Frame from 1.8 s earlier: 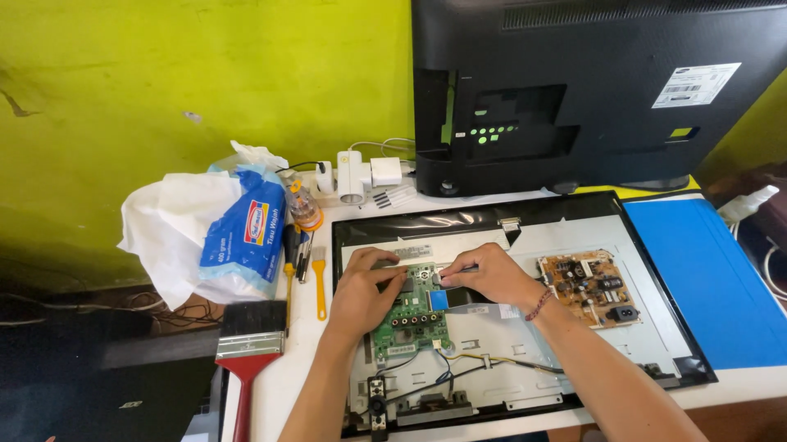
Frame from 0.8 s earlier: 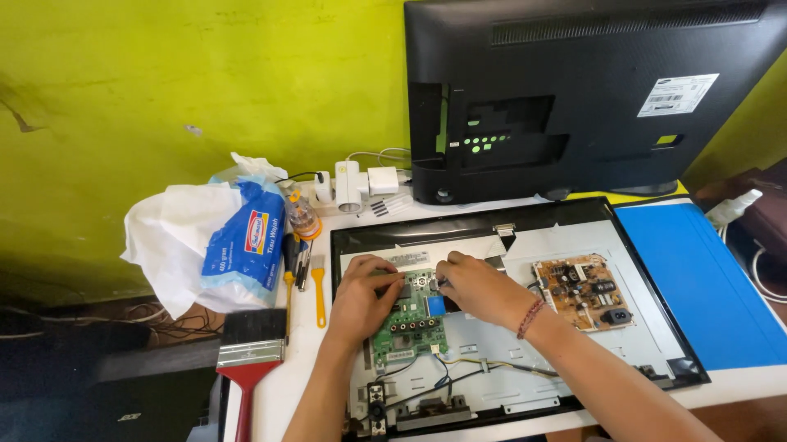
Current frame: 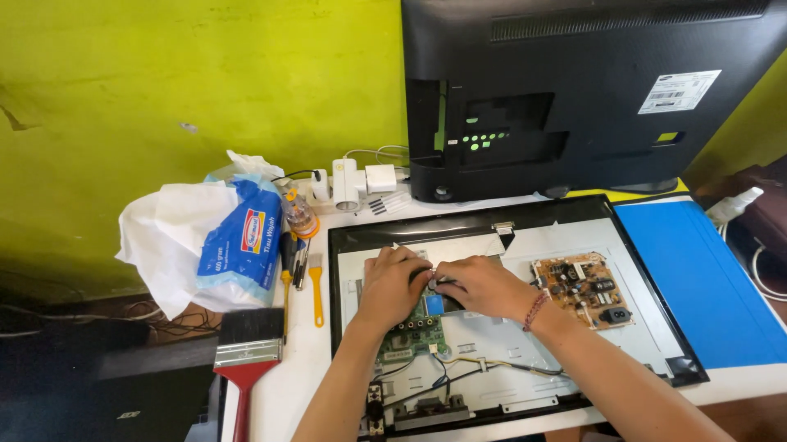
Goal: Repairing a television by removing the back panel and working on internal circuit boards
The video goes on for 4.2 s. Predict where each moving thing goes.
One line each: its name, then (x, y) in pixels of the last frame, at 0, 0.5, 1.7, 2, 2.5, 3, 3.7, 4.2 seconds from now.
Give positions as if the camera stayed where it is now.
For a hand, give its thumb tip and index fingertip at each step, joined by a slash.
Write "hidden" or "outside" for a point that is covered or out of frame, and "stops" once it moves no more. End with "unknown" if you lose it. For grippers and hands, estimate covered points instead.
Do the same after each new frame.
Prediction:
black wire cable with white connector: (445, 280) (447, 280) (446, 279) (446, 279) (449, 280) (462, 243) (527, 268) (489, 284)
right hand: (445, 288)/(436, 282) (445, 289)/(438, 286) (445, 289)/(443, 286) (444, 288)/(442, 286) (444, 288)/(441, 286) (467, 251)/(457, 239) (534, 248)/(535, 234) (580, 260)/(574, 248)

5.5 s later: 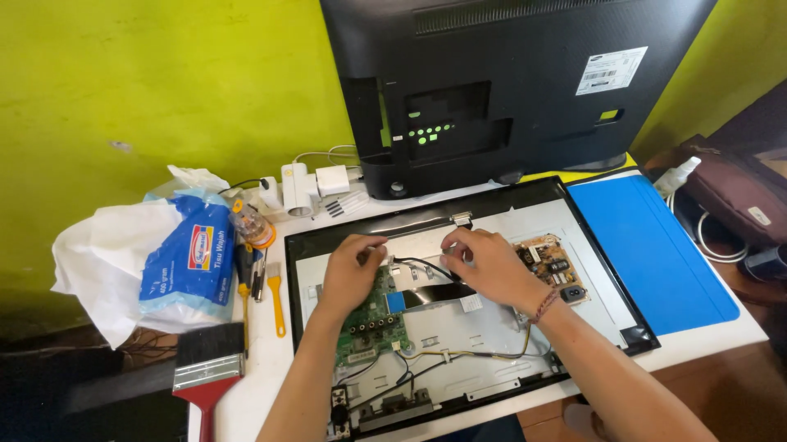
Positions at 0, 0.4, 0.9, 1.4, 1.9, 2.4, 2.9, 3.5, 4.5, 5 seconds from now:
black wire cable with white connector: (435, 268) (410, 259) stops
black ribbon cable with blue tab: (425, 295) (407, 299) (400, 303) (399, 303) (407, 299) (408, 299) (406, 298) (395, 301) (394, 297) (389, 296)
left hand: (384, 252)/(388, 242) (367, 292)/(362, 273) (381, 300)/(368, 257) (393, 301)/(366, 251) (384, 300)/(364, 249) (384, 296)/(365, 251) (382, 294)/(365, 249) (381, 295)/(364, 251) (378, 299)/(367, 249) (379, 292)/(385, 273)
right hand: (441, 263)/(443, 253) (397, 304)/(403, 288) (403, 293)/(397, 289) (403, 294)/(398, 291) (400, 312)/(394, 292) (407, 309)/(402, 294) (400, 307)/(400, 291) (393, 294)/(402, 299) stops

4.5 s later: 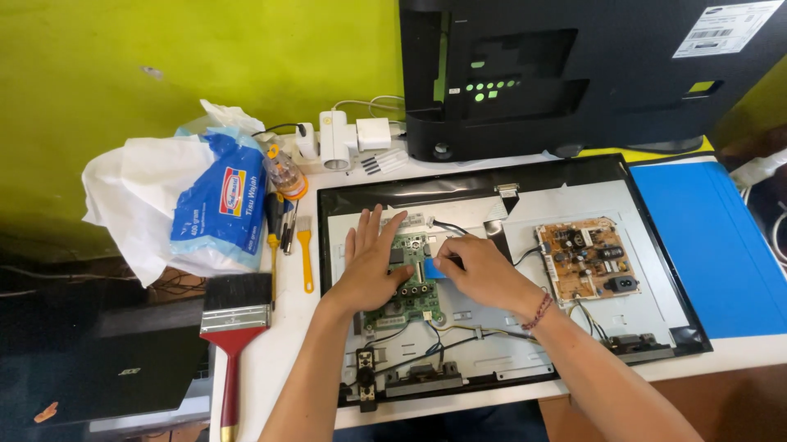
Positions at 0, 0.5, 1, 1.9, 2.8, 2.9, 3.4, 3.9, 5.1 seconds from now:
black ribbon cable with blue tab: (435, 268) (439, 268) (437, 273) (461, 280) (435, 256) stops
left hand: (413, 267)/(405, 212) (416, 260)/(423, 240) (425, 271)/(423, 266) (421, 265)/(421, 260) (363, 231)/(365, 211) (343, 228)/(342, 209) (343, 233)/(339, 214) (329, 239)/(329, 230) (286, 239)/(268, 244)
right hand: (438, 261)/(443, 273) (437, 260)/(443, 274) (430, 264)/(437, 272) (465, 270)/(464, 278) (446, 251)/(427, 230) (443, 251)/(428, 221) (427, 250)/(429, 228) (429, 251)/(430, 233) (417, 250)/(411, 243)

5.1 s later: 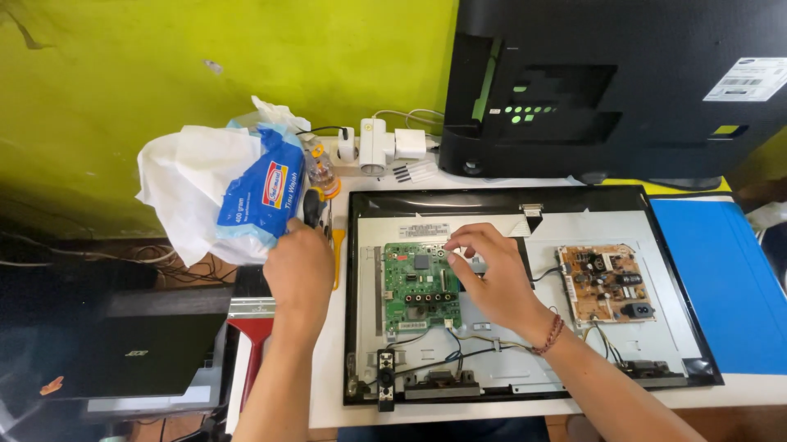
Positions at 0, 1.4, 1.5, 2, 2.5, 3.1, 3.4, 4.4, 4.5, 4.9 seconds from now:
yellow and black screwdriver: (311, 216) (409, 217) (410, 218) (406, 221) (417, 218) (391, 226) (399, 230) (389, 211) stops
left hand: (317, 237)/(300, 240) (386, 260)/(390, 245) stops
right hand: (450, 258)/(444, 251) (399, 219)/(404, 188) (398, 223)/(403, 188) (395, 227)/(397, 195) (433, 202)/(413, 188) (382, 196)/(373, 224) (386, 197)/(389, 215) (391, 169)/(372, 188) (401, 167)/(369, 190) (402, 167)/(370, 189)

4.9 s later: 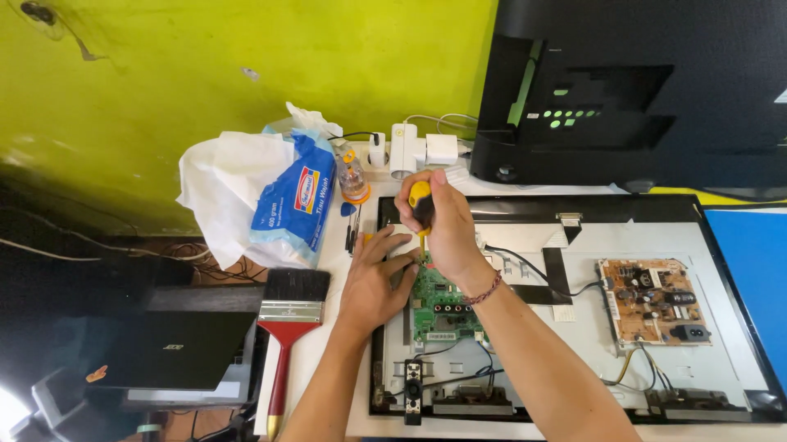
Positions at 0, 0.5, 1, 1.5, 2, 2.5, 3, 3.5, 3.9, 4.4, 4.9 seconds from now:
yellow and black screwdriver: (422, 217) (425, 213) (427, 216) (428, 213) (431, 211) (430, 216) (443, 215) (432, 218) (434, 216) (420, 220) (423, 214)
right hand: (439, 172)/(405, 194) (434, 178)/(415, 187) (421, 185)/(413, 196) (430, 172)/(431, 183) (413, 182)/(424, 190) (445, 161)/(414, 194) (456, 168)/(442, 181) (445, 173)/(423, 202) (439, 174)/(440, 185) (422, 180)/(417, 188) (427, 176)/(410, 184)

